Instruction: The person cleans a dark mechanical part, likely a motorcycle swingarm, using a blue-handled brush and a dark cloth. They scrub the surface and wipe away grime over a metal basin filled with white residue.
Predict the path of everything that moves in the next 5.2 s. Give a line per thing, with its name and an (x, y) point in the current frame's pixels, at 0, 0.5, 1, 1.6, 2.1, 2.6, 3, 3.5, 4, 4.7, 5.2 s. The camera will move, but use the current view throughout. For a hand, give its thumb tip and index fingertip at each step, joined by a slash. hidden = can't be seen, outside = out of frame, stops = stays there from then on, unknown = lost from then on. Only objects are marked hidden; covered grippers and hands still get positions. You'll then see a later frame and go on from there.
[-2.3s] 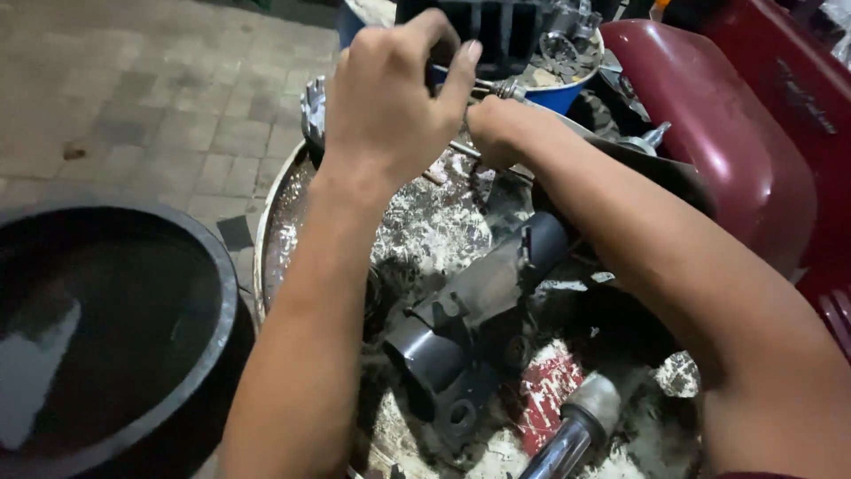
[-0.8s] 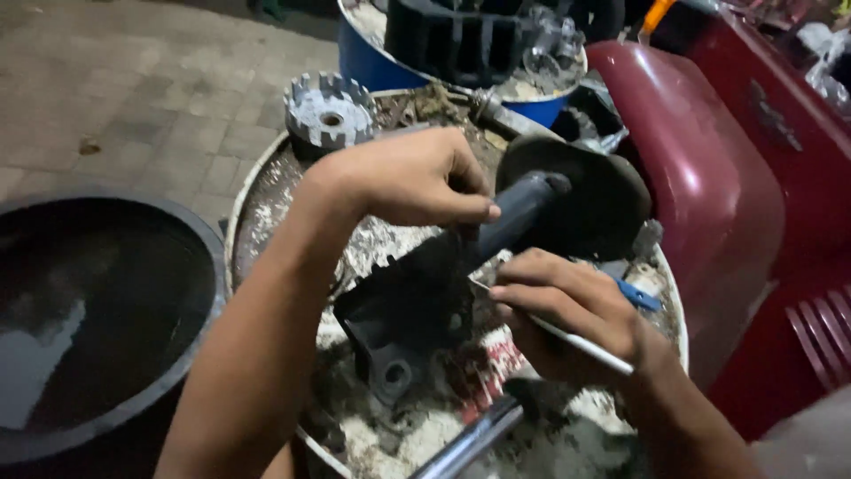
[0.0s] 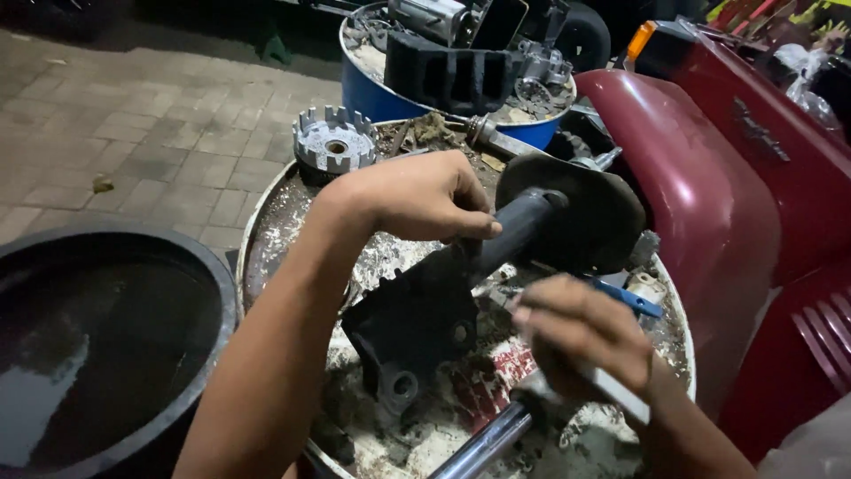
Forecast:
white toothbrush: (572, 357) (539, 359) (576, 364) (551, 354) (542, 360) (573, 366) (549, 348) (552, 344) (544, 346) (556, 364) (567, 338)
left hand: (493, 225)/(492, 244) (496, 224)/(487, 250) (493, 229)/(468, 251) (494, 233)/(461, 256) (495, 234)/(458, 252) (495, 233)/(458, 253) (494, 233)/(453, 250) (495, 234)/(464, 258) (490, 230)/(470, 256) (483, 225)/(481, 254) (484, 227)/(485, 254)
right hand: (521, 341)/(503, 331) (496, 348)/(483, 344) (516, 344)/(509, 322) (511, 339)/(512, 333) (508, 349)/(503, 329) (515, 351)/(511, 338) (507, 341)/(496, 334) (519, 331)/(504, 323) (493, 328)/(485, 325) (514, 340)/(499, 357) (530, 327)/(511, 333)

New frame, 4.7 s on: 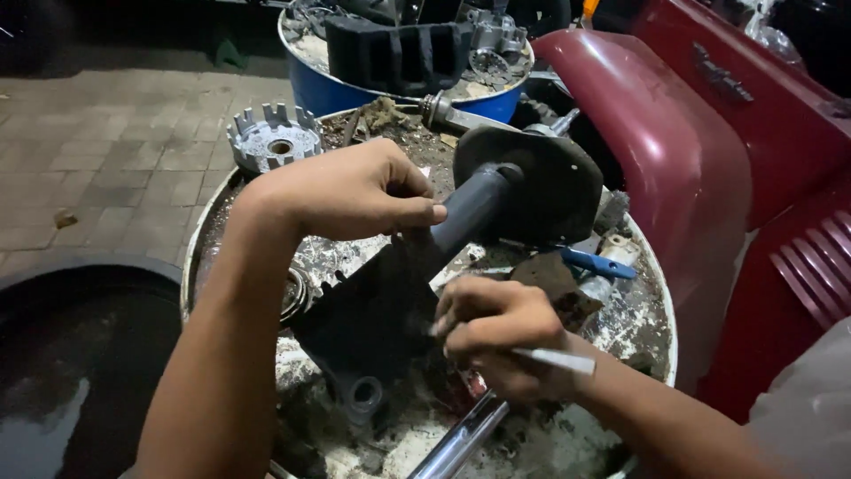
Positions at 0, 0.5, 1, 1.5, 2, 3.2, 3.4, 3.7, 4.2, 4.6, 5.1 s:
white toothbrush: (512, 350) (522, 320) (540, 310) (511, 333) (548, 311) (532, 287) (516, 288) (534, 297) (569, 270) (526, 320) (511, 295)
left hand: (429, 209)/(432, 241) (430, 211)/(437, 240) (430, 213)/(434, 242) (432, 209)/(430, 242) (401, 172)/(399, 221) (405, 194)/(431, 214) (413, 197)/(432, 219) (415, 198)/(431, 223) (415, 198)/(431, 219) (420, 203)/(384, 222) (411, 205)/(406, 226)
right hand: (462, 330)/(454, 350) (481, 313)/(464, 322) (500, 313)/(479, 323) (466, 320)/(457, 335) (506, 305)/(490, 332) (474, 259)/(479, 297) (463, 256)/(467, 289) (479, 264)/(477, 300) (506, 248)/(494, 283) (462, 311)/(449, 323) (454, 307)/(441, 288)

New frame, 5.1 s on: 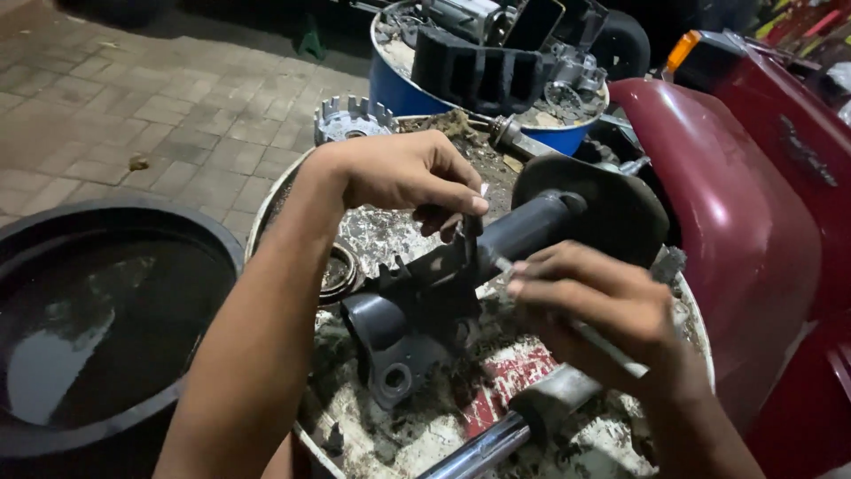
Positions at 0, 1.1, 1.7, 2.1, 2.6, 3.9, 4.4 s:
white toothbrush: (572, 321) (514, 387) (463, 440) (469, 414) (468, 425) (474, 408) (480, 438)
right hand: (511, 320)/(504, 299) (459, 383)/(451, 373) (412, 448)/(417, 431) (422, 407)/(428, 394) (409, 404)/(417, 405) (417, 393)/(406, 374) (414, 414)/(443, 426)

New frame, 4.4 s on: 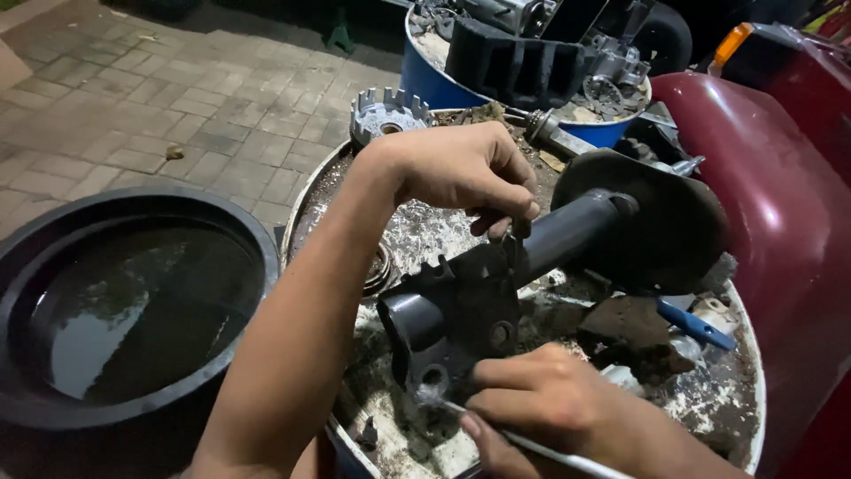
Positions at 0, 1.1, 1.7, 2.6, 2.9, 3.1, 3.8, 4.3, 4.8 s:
white toothbrush: (529, 444) (520, 456) (557, 462) (532, 438) (546, 393) (514, 451) (579, 395) (621, 390) (637, 351)
right hand: (460, 414)/(488, 428) (464, 430)/(501, 446) (473, 433)/(508, 449) (465, 432)/(485, 432) (476, 393)/(501, 412) (460, 412)/(495, 427) (507, 374)/(537, 401) (535, 382)/(589, 404) (555, 334)/(593, 354)

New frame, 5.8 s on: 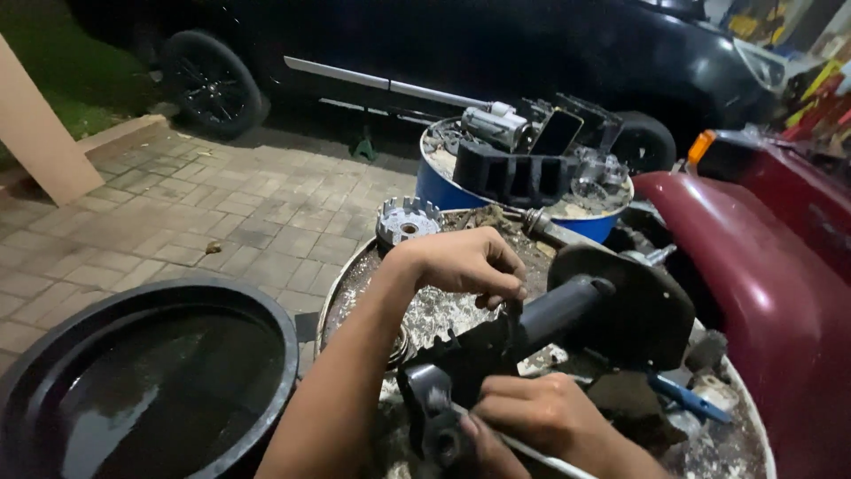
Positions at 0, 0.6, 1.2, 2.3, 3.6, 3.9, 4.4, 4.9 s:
white toothbrush: (519, 446) outside (533, 450) outside (541, 462) (532, 457) (544, 458) (556, 468)
right hand: (461, 415)/(495, 442) (464, 457)/(488, 471) (480, 428)/(520, 455) (479, 476)/outside (476, 452)/(501, 472) (475, 453)/(507, 476) (480, 454)/(515, 478) (487, 454)/(526, 478)

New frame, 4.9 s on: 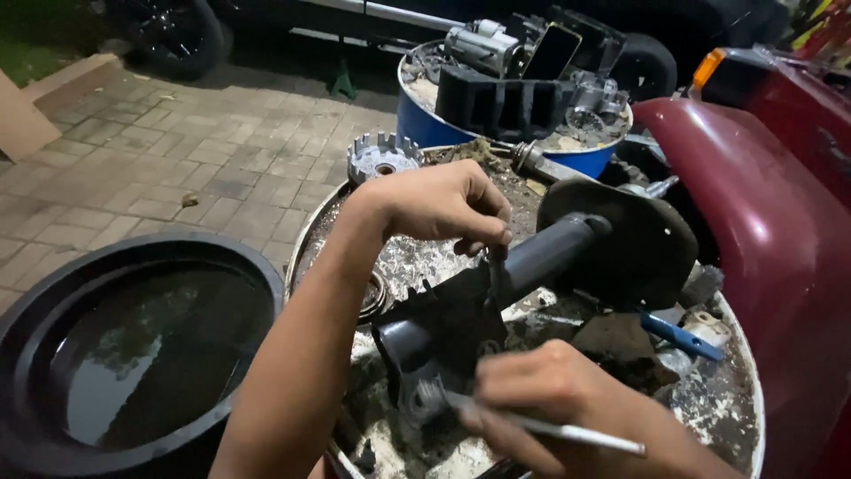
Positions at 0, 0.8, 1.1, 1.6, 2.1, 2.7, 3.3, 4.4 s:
black suspension strut housing: (512, 271) (509, 274) (506, 272) (506, 272) (493, 262) (484, 262) (483, 261) (490, 267)
white toothbrush: (535, 424) (616, 310) (635, 279) (610, 312) (584, 335) (427, 323) (481, 397) (471, 283)
left hand: (506, 242)/(494, 259) (505, 240)/(488, 256) (499, 190)/(477, 221) (487, 165)/(471, 189) (512, 221)/(494, 249) (487, 228)/(476, 246) (486, 225)/(475, 247) (496, 228)/(481, 247)
right hand: (459, 413)/(502, 435) (562, 291)/(589, 323) (582, 250)/(612, 291) (556, 285)/(558, 308) (520, 317)/(546, 331) (425, 354)/(421, 326) (463, 446)/(457, 412) (455, 272)/(447, 284)

